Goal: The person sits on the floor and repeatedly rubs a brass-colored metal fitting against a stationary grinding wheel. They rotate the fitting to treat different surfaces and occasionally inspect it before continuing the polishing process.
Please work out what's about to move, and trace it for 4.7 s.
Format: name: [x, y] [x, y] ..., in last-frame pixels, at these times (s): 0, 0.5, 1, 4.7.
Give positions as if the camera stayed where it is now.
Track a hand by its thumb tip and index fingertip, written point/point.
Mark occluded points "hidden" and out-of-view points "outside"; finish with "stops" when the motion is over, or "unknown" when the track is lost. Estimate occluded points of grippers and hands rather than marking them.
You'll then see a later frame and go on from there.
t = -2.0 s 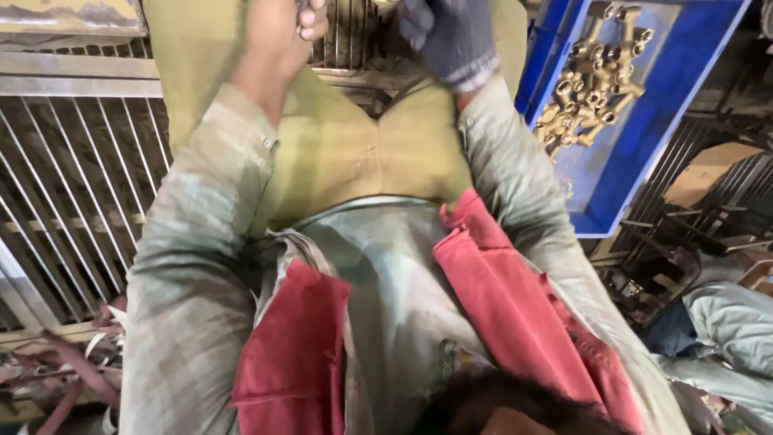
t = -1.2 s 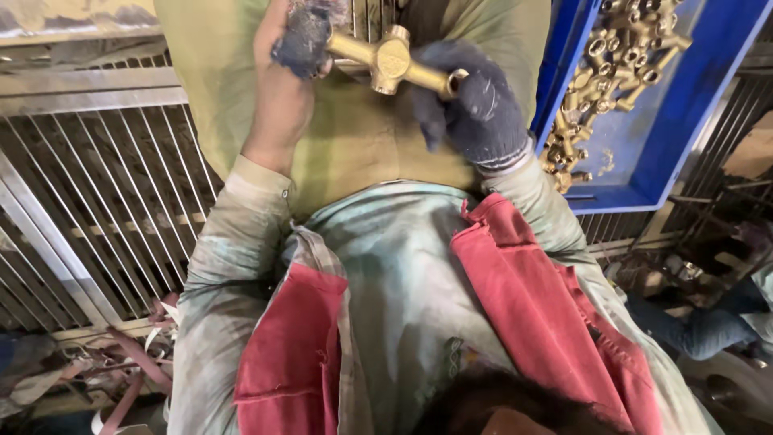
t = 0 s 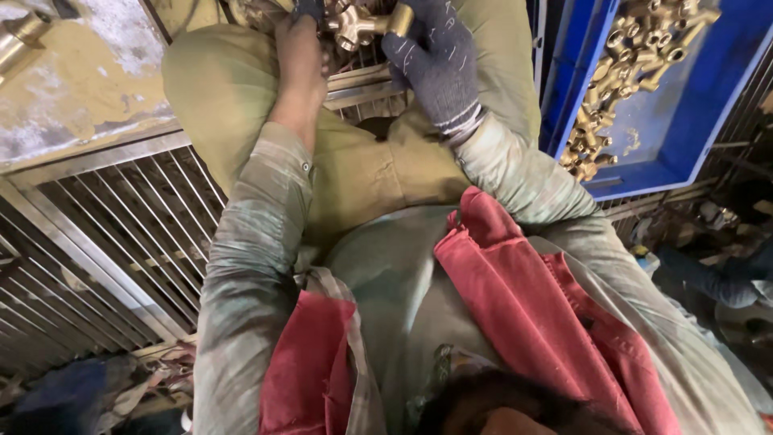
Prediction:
brass cross-shaped fitting: [351, 25] [338, 17] [339, 29] [351, 42]
left hand: [309, 21]/[316, 13] [282, 18]/[284, 4] [293, 52]/[264, 8] [279, 48]/[288, 50]
right hand: [391, 40]/[399, 12] [388, 11]/[386, 22] [402, 38]/[398, 45] unknown

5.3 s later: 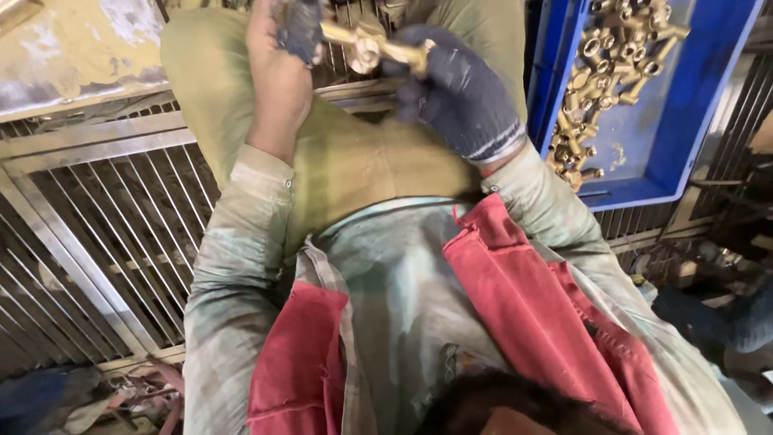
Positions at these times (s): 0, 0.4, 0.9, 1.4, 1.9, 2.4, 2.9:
brass cross-shaped fitting: [367, 46] [353, 11] [358, 13] outside outside [367, 23] [335, 12]
left hand: [310, 29]/outside outside [315, 17]/[313, 6] [302, 20]/outside [294, 5]/outside [316, 47]/outside [281, 27]/outside
right hand: [427, 58]/[408, 33] [387, 39]/outside [402, 5]/[402, 1] outside/[390, 6] outside/[387, 6] [438, 16]/[430, 9] outside/[391, 10]

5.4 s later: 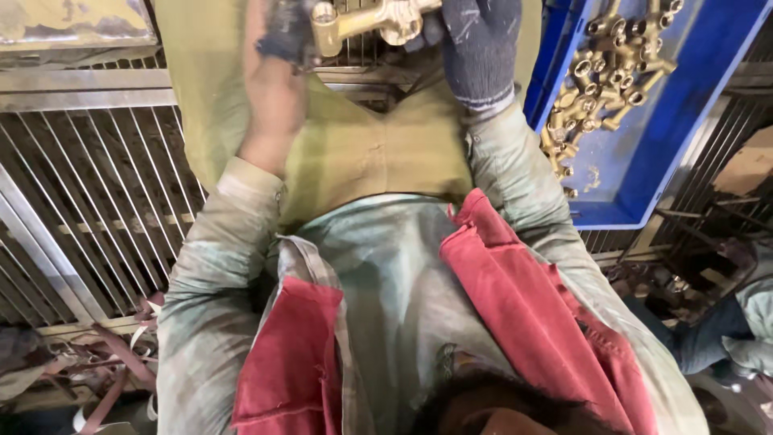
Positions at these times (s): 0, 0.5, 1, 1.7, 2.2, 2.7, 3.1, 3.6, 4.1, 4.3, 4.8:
brass cross-shaped fitting: [397, 17] [387, 11] [377, 6] [424, 61] [363, 17] outside [388, 4] [310, 15] hidden hidden hidden
left hand: [293, 40]/outside outside/[317, 8] unknown

